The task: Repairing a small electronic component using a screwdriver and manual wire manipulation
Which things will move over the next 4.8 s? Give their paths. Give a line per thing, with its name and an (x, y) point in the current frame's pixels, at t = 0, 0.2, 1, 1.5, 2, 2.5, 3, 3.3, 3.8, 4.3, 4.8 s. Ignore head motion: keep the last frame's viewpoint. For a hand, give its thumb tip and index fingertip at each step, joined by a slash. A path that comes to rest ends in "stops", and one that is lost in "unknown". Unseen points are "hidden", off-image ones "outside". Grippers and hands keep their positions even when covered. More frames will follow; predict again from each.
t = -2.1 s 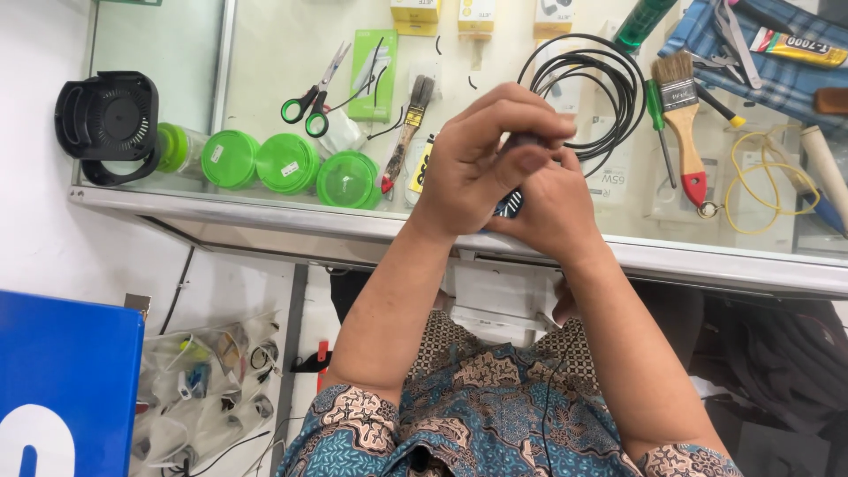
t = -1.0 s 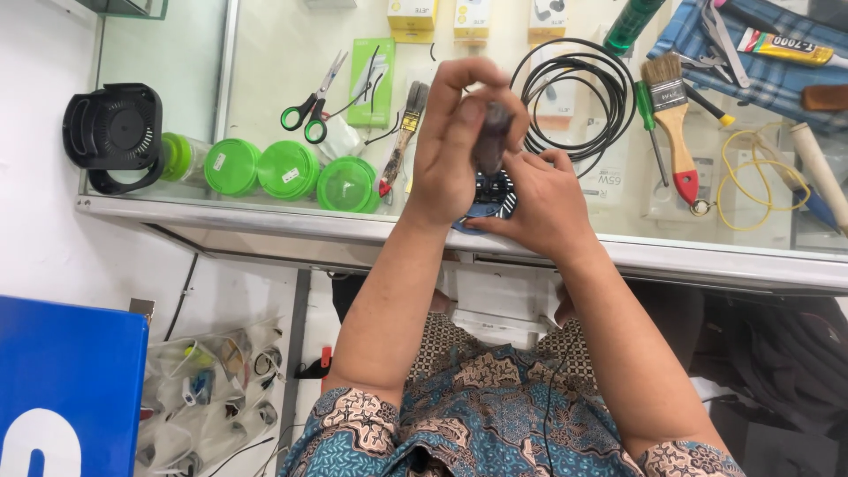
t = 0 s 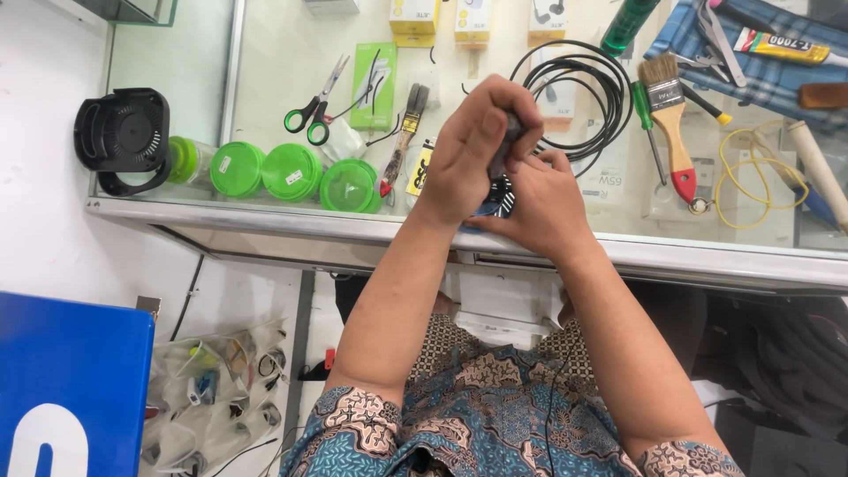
dark-handled screwdriver: (501, 146) (480, 136) (472, 152) (458, 143) (474, 139) (468, 142) (479, 157) (485, 149) (475, 136) (476, 147) (499, 149)
left hand: (496, 113)/(540, 114) (487, 134)/(507, 120) (484, 153)/(496, 134) (472, 144)/(487, 126) (470, 108)/(515, 111) (457, 113)/(500, 145) (499, 125)/(495, 173) (502, 98)/(508, 109) (478, 89)/(495, 131) (471, 137)/(482, 121) (495, 101)/(513, 165)
right hand: (469, 220)/(503, 181) (468, 221)/(503, 180) (478, 212)/(487, 192) (490, 194)/(497, 189) (486, 189)/(500, 183) (471, 223)/(492, 192) (468, 220)/(489, 197) (469, 225)/(493, 193) stops

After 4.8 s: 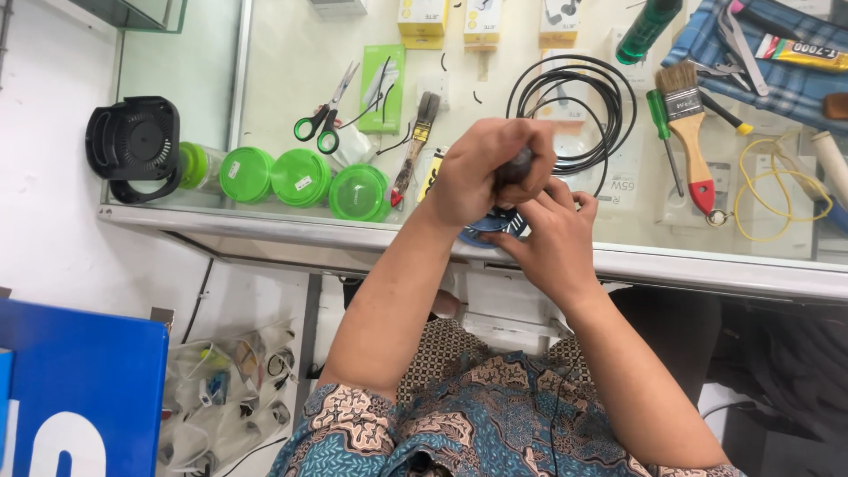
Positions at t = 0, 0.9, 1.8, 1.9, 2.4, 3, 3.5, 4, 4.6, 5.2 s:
dark-handled screwdriver: (513, 170) (485, 147) (495, 159) (412, 126) (458, 208) (466, 217) (470, 222) (473, 227) (466, 248) (444, 221)
round blue slotted socket housing: (494, 219) (486, 216) (497, 219) (487, 209) (504, 195) (510, 202) (509, 205) (509, 208) (516, 207) (508, 189)
left hand: (510, 123)/(526, 185) (466, 89)/(504, 167) (477, 161)/(528, 178) (416, 139)/(455, 146) (485, 211)/(475, 190) (491, 220)/(478, 196) (492, 224)/(481, 198) (493, 230)/(478, 204) (503, 236)/(452, 171) (473, 207)/(460, 182)
right hand: (485, 234)/(505, 210) (486, 237)/(500, 204) (486, 239)/(509, 207) (489, 241)/(510, 173) (485, 230)/(563, 161) (501, 230)/(535, 160) (510, 227)/(537, 164) (510, 229)/(532, 175) (535, 215)/(546, 199) (541, 213)/(568, 145)

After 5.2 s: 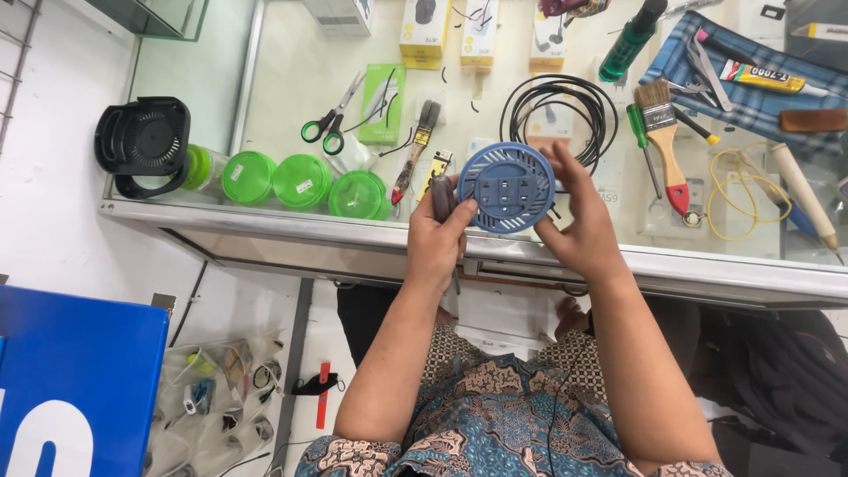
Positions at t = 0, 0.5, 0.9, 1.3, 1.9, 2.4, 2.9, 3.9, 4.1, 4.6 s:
left hand: (473, 206)/(461, 184) (477, 200)/(467, 176) (472, 208)/(463, 188) (474, 209)/(470, 190) (477, 214)/(471, 190) (477, 222)/(473, 199) (479, 203)/(456, 159) (461, 165)/(464, 207) (463, 168)/(465, 209) (467, 183)/(465, 192)
right hand: (537, 210)/(562, 145) (534, 209)/(538, 149) (531, 208)/(543, 157) (539, 200)/(536, 182) (546, 198)/(540, 186) (544, 198)/(538, 186) (545, 199)/(542, 187) (508, 225)/(552, 197) (513, 218)/(556, 194) (508, 217)/(529, 151)

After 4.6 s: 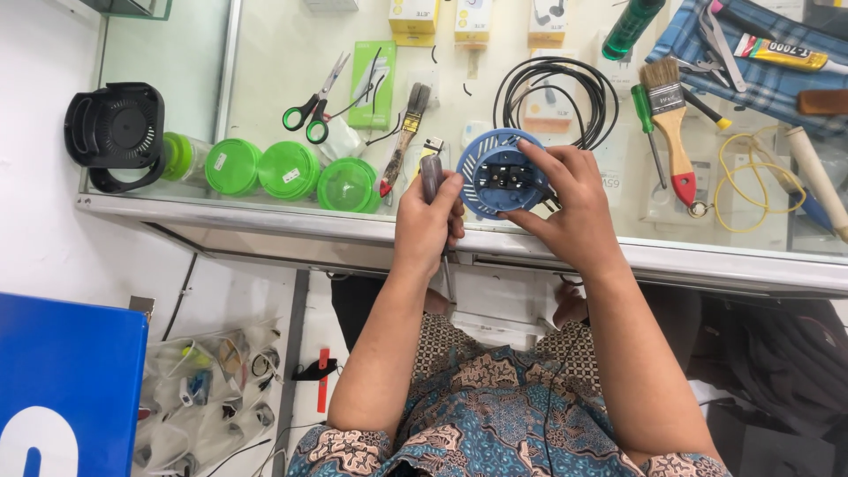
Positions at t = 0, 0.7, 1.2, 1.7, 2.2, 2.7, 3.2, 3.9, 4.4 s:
round blue slotted socket housing: (502, 174) (499, 175) (498, 177) (497, 180) (498, 180) (499, 182) (493, 186) (491, 201) (495, 213)
left hand: (457, 173)/(456, 182) (468, 199)/(464, 200) (469, 207)/(464, 193) (466, 210)/(464, 191) (466, 210)/(466, 191) (464, 209)/(465, 190) (464, 220)/(461, 196) (454, 204)/(458, 198) (460, 206)/(463, 200)
right hand: (502, 209)/(524, 138) (505, 213)/(522, 147) (500, 215)/(522, 154) (497, 215)/(518, 154) (503, 215)/(525, 153) (505, 219)/(525, 158) (499, 217)/(514, 157) (488, 231)/(493, 202) (482, 248)/(501, 218)

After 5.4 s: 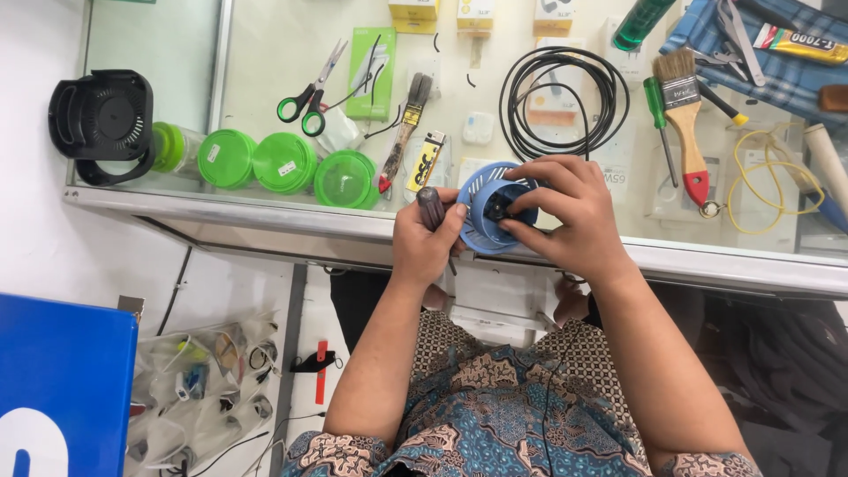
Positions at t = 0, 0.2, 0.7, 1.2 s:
right hand: (499, 217)/(515, 212) (500, 210)/(512, 215) (510, 206)/(515, 209) (511, 224)/(498, 221)

